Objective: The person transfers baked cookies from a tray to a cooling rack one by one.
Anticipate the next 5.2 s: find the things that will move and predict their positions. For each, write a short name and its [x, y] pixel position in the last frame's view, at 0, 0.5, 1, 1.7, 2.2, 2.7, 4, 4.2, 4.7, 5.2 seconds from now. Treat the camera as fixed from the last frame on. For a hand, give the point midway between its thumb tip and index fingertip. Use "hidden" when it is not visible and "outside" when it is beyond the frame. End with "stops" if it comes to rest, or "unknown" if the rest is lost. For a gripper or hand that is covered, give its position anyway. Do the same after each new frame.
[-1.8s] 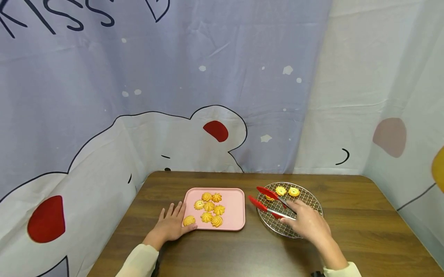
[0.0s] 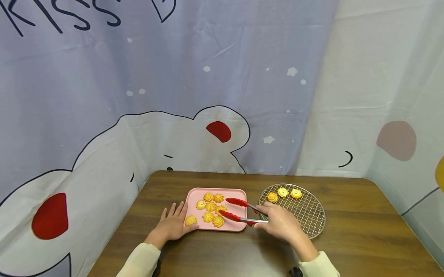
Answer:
red-tipped metal tongs: [246, 212] [244, 212] [243, 210] [241, 210] [241, 211] [243, 210] [267, 213] [272, 213] [282, 214] [287, 216]
yellow star-ridged cookie: [222, 209] [222, 209] [222, 209] [222, 208] [222, 208] [224, 205] [248, 204] [252, 205] [263, 204] [269, 205]
right hand: [252, 214] [249, 213] [247, 212] [244, 212] [245, 213] [248, 212] [274, 217] [279, 219] [289, 220] [293, 221]

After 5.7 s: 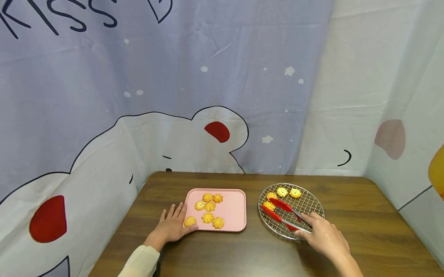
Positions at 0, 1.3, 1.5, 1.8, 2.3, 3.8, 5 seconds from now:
red-tipped metal tongs: [287, 216] [268, 211] [264, 211] [258, 209] [248, 207] [236, 203] [240, 203]
right hand: [293, 221] [275, 215] [271, 214] [263, 212] [253, 210] [239, 205] [245, 205]

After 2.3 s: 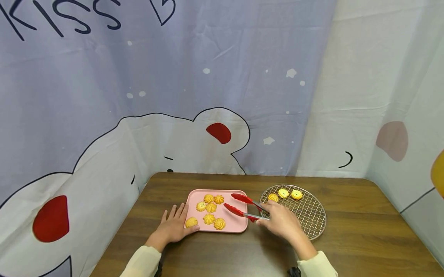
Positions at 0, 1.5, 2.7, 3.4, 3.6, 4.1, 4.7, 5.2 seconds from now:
red-tipped metal tongs: [249, 209] [237, 204] [241, 204] [249, 206] [253, 207] [264, 209] [274, 210] [281, 211]
golden star-ridged cookie: [219, 199] [219, 199] [223, 198] [230, 198] [234, 198] [244, 200] [253, 200] [261, 199]
right hand: [255, 211] [240, 207] [246, 206] [255, 209] [259, 211] [271, 213] [281, 215] [288, 217]

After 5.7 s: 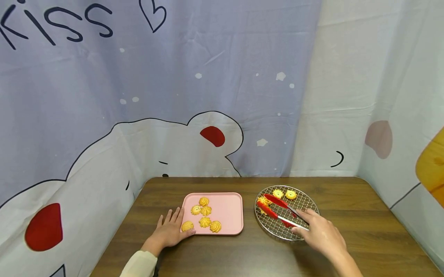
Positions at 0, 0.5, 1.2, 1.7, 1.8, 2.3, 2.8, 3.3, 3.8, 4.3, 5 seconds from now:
red-tipped metal tongs: [283, 212] [294, 214] [300, 216] [303, 219] [304, 219] [293, 216] [277, 216] [266, 220] [256, 223] [249, 225] [241, 224]
golden star-ridged cookie: [262, 201] [274, 203] [280, 205] [283, 209] stops
right hand: [290, 218] [300, 220] [306, 223] [309, 225] [310, 226] [299, 222] [284, 221] [272, 224] [263, 226] [255, 226] [248, 225]

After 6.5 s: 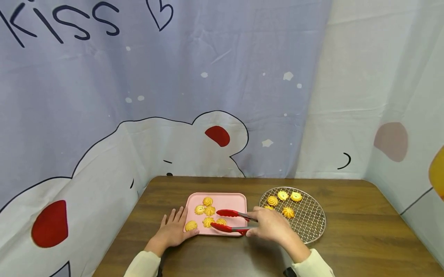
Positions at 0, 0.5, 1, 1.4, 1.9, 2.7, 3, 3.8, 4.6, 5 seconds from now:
red-tipped metal tongs: [238, 222] [239, 223] [242, 222] [244, 224] [245, 224] [257, 224] [265, 224] [283, 226] [303, 225] [311, 224]
yellow swirl cookie: [221, 223] [221, 222] [225, 221] [226, 221] [226, 221] [237, 218] [244, 217] [263, 217] [282, 215] [290, 212]
right hand: [243, 223] [244, 225] [247, 225] [249, 226] [250, 226] [264, 228] [272, 229] [291, 233] [311, 233] [317, 232]

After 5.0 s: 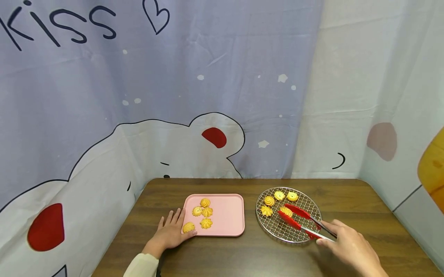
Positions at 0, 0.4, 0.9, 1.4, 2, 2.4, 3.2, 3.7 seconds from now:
red-tipped metal tongs: [307, 223] [311, 220] [313, 217] [313, 216] [312, 215] [295, 213] [264, 217] [249, 220]
yellow swirl cookie: [286, 212] [292, 210] [295, 208] stops
right hand: [313, 230] [317, 227] [319, 222] [317, 221] [316, 220] [300, 218] [271, 221] [256, 223]

